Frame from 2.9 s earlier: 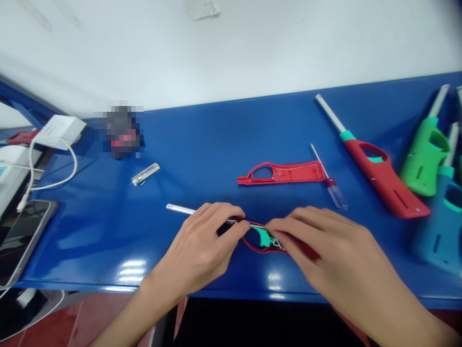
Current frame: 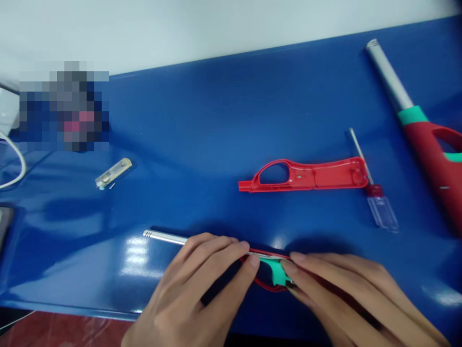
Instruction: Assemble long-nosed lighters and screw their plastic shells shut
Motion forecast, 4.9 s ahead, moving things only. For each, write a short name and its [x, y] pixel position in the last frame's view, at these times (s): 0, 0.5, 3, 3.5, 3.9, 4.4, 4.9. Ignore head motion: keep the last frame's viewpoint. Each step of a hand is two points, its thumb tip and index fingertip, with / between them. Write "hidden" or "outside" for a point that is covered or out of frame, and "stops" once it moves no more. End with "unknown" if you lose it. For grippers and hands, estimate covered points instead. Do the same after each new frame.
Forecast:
red long-nosed lighter body with green trigger: [263, 262] [261, 261] [260, 272] stops
clear gas tank: [114, 173] [114, 173] hidden hidden hidden [339, 245] [321, 250]
tiny valve lever: [101, 188] [101, 188] hidden [93, 157] hidden hidden hidden
left hand: [228, 271]/[257, 263] [223, 273]/[253, 262] [99, 150]/[100, 149] [74, 154]/[93, 152] [92, 157]/[107, 157] [111, 232]/[124, 233] [303, 305]/[333, 323]

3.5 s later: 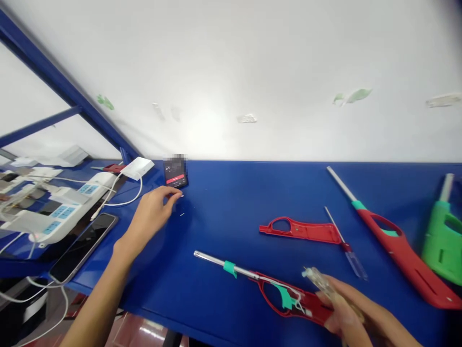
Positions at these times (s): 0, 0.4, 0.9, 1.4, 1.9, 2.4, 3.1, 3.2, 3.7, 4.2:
clear gas tank: hidden hidden [339, 289] [325, 292] [321, 291] [318, 294] [311, 296] [310, 297] [310, 299] [313, 295]
tiny valve lever: [182, 196] hidden hidden hidden [298, 278] [296, 278] [292, 285] [291, 286] [290, 286] [296, 285]
left hand: [179, 193]/[181, 193] [183, 196]/[184, 197] [218, 222]/[215, 227] [291, 267]/[301, 269] [295, 272]/[289, 281] [291, 264]/[276, 281] [287, 267]/[272, 296] [289, 269]/[271, 297] [287, 271]/[264, 297] [294, 269]/[278, 289]

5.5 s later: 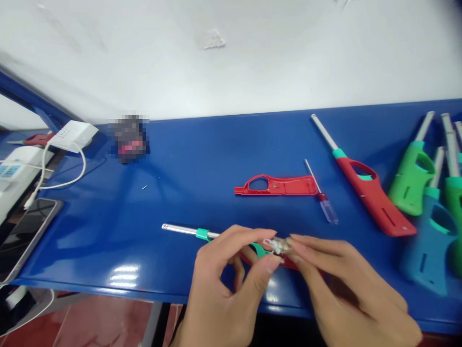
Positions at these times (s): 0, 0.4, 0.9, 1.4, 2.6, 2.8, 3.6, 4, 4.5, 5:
clear gas tank: [289, 248] [290, 248] [291, 249] [288, 249] [297, 252] [304, 250] [300, 256] stops
tiny valve lever: [268, 242] [268, 243] hidden hidden hidden [281, 239] [278, 245] stops
left hand: [276, 250]/[282, 240] [265, 243]/[284, 236] [265, 243]/[284, 240] [265, 251]/[267, 229] [279, 263]/[277, 228] [268, 261]/[270, 223] [265, 245]/[279, 236] [266, 247]/[277, 240] stops
right hand: [300, 250]/[291, 252] [293, 251]/[288, 249] [293, 254]/[286, 247] [296, 253]/[288, 246] [304, 251]/[297, 247] [310, 251]/[302, 246] [320, 270]/[304, 257] [317, 267]/[302, 254] stops

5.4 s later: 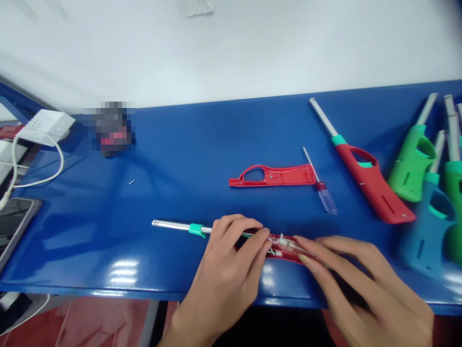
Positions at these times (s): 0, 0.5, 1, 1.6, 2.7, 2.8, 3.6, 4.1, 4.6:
left hand: [262, 240]/[273, 233] [263, 238]/[276, 238] [266, 237]/[275, 242] [266, 238]/[275, 238] [263, 237]/[273, 242] [261, 237]/[273, 243] [279, 261]/[278, 232] [281, 258]/[275, 241] [281, 258]/[275, 245]
right hand: [314, 257]/[299, 245] [306, 269]/[299, 248] [318, 254]/[299, 241] [320, 245]/[297, 240] [317, 244]/[293, 240] [317, 244]/[293, 241] [315, 250]/[298, 242] [314, 252]/[299, 244] [314, 259]/[299, 247]

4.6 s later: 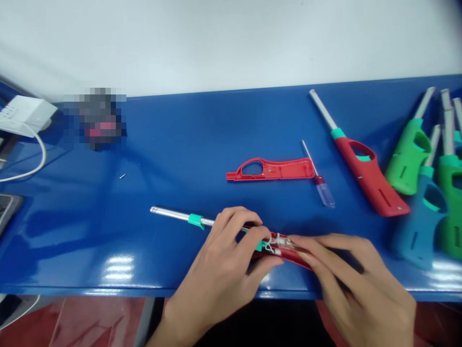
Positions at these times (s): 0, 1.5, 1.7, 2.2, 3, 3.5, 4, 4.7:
left hand: [279, 252]/[272, 240] [278, 253]/[276, 244] [277, 252]/[279, 246] [278, 253]/[278, 249] [276, 252]/[275, 248] [275, 250]/[279, 240] [275, 251]/[280, 238] [275, 249]/[280, 219]
right hand: [311, 252]/[297, 241] [312, 252]/[292, 238] [311, 252]/[292, 238] [309, 251]/[291, 236] [306, 248]/[291, 234] [341, 253]/[325, 246] [320, 247]/[314, 247] [312, 242]/[307, 231]

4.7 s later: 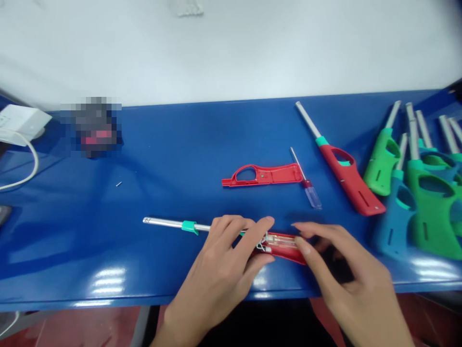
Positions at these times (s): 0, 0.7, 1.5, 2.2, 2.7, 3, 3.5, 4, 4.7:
red long-nosed lighter body with green trigger: [235, 236] [222, 244] [227, 242] [234, 240] [234, 238] stops
red plastic shell half: [264, 175] [264, 175] [326, 225] [272, 249] [273, 247] [270, 248] [265, 249] stops
left hand: [268, 251]/[272, 222] [171, 225]/[184, 217] [193, 233]/[204, 211] [208, 240]/[222, 223] [168, 223]/[183, 210] [169, 228]/[176, 208] [212, 242]/[222, 224] [210, 236]/[224, 224] [210, 231]/[227, 222]
right hand: [302, 243]/[298, 233] [280, 201]/[270, 176] [316, 236]/[319, 208] [276, 261]/[274, 233] [280, 254]/[278, 230] [278, 258]/[274, 232] [269, 258]/[267, 233] [269, 256]/[268, 229] [270, 254]/[268, 226]

